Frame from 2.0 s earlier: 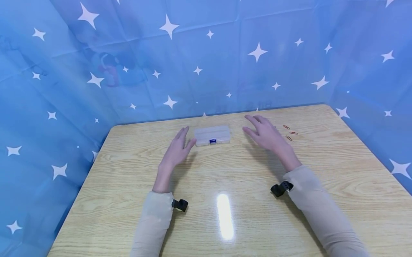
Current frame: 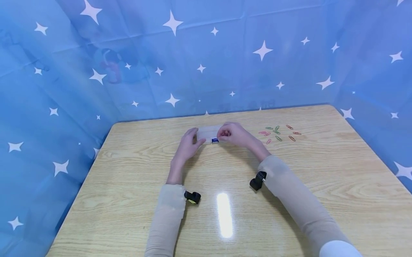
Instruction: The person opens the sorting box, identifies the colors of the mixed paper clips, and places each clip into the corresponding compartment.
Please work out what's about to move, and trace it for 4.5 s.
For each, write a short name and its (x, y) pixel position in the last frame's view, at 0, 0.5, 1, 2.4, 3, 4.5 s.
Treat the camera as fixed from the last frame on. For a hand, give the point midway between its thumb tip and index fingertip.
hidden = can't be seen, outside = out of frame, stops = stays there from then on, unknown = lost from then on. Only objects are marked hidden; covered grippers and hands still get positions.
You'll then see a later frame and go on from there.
right hand: (223, 138) (222, 139) (222, 139) (224, 139) (228, 132) (229, 130)

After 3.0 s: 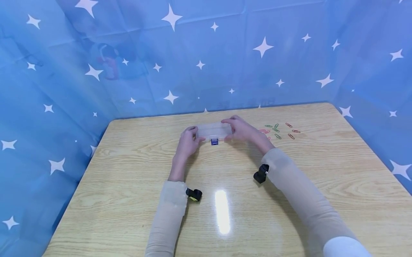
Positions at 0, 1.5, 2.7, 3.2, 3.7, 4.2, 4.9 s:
right hand: (227, 130) (228, 128) (231, 117) (231, 117) (233, 120) (234, 120) (236, 120)

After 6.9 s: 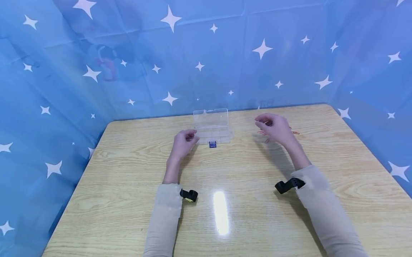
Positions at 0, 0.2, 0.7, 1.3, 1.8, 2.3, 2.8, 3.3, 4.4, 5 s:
pink paper clip: (267, 141) (267, 141) (267, 141) (267, 141) (267, 141) (267, 142) (265, 142) (261, 133) (240, 127) (230, 132)
right hand: (261, 122) (265, 124) (270, 130) (273, 136) (273, 139) (275, 142) (273, 141) (269, 135) (247, 127) (238, 132)

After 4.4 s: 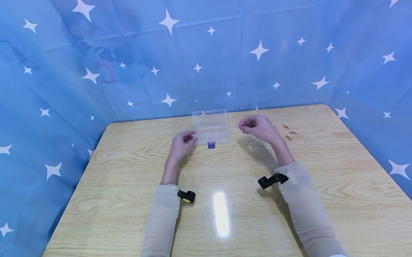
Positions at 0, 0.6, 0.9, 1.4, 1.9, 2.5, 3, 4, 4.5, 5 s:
pink paper clip: (238, 128) (228, 132) (226, 134) (226, 136) (225, 139) stops
right hand: (245, 128) (236, 132) (234, 134) (232, 136) (231, 136) (237, 132) (244, 128) (262, 128) (269, 130) (270, 133)

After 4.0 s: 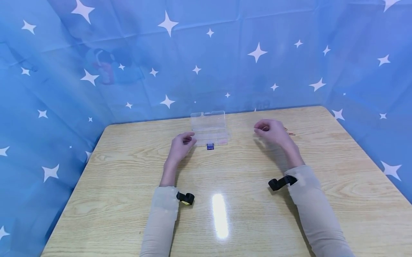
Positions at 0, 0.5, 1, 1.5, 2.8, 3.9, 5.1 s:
pink paper clip: (263, 135) (263, 135) (263, 135) (262, 135) (251, 123) (227, 130) (223, 138)
right hand: (260, 129) (267, 131) (269, 134) (269, 136) (257, 124) (233, 131) (229, 136)

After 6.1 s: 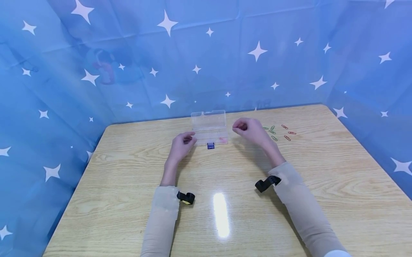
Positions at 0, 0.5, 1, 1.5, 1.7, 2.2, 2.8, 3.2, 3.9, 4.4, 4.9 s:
pink paper clip: (258, 132) (258, 132) (258, 132) (258, 132) (258, 132) (258, 132) (257, 133) (255, 130) (243, 125) (232, 127) (224, 129)
right hand: (239, 129) (247, 124) (254, 124) (259, 126) (261, 128) (264, 132) (265, 133) (261, 128) (250, 126) (240, 128) (232, 130)

